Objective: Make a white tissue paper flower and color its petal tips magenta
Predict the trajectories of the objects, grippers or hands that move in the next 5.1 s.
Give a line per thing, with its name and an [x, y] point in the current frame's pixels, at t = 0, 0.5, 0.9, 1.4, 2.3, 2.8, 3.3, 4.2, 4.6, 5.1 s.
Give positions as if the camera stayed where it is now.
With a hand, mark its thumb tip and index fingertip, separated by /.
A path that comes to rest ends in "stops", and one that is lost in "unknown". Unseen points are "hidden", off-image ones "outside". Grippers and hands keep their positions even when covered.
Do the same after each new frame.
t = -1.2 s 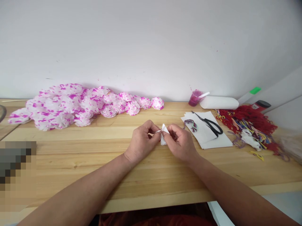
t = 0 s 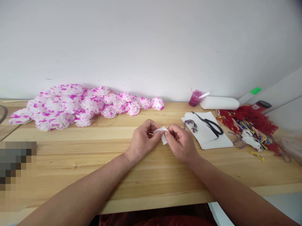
left hand: [162, 132]/[158, 132] [161, 132]/[157, 134] [161, 130]/[156, 132] [160, 130]/[155, 131] [161, 127]/[155, 131] [161, 127]/[158, 131] [159, 126]/[157, 130] [159, 131]/[156, 120] [154, 131]/[158, 135] [158, 131]/[162, 128]
right hand: [166, 132]/[170, 139] [166, 131]/[169, 138] [166, 131]/[170, 138] [166, 130]/[170, 138] [164, 130]/[165, 137] [164, 129]/[167, 136] [162, 130]/[166, 136] [165, 127]/[168, 133] [163, 130]/[165, 133] [162, 132]/[163, 132]

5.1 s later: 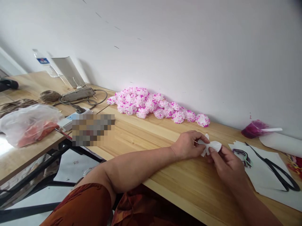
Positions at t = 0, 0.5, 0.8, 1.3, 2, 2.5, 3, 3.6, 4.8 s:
white tissue paper flower: [209, 146] [207, 144] [203, 142] [204, 142] [207, 145] [206, 146] [206, 145] [208, 146] [210, 145]
left hand: [204, 146]/[209, 144] [201, 145]/[204, 146] [202, 142]/[201, 142] [204, 143]/[201, 141] [207, 146]/[201, 143] [208, 147]/[205, 146] [206, 146]/[203, 144] [207, 144]/[205, 145] [208, 146]/[211, 146]

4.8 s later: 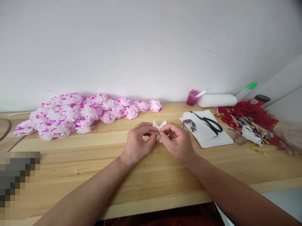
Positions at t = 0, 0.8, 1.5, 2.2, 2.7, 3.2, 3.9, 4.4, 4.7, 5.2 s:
left hand: [157, 133]/[160, 132] [155, 130]/[155, 132] [157, 130]/[156, 132] [157, 130]/[154, 132] [157, 131]/[154, 133] [158, 132]/[154, 132] [156, 132]/[152, 134] [157, 133]/[154, 131] [155, 134]/[152, 135] [157, 133]/[155, 131]

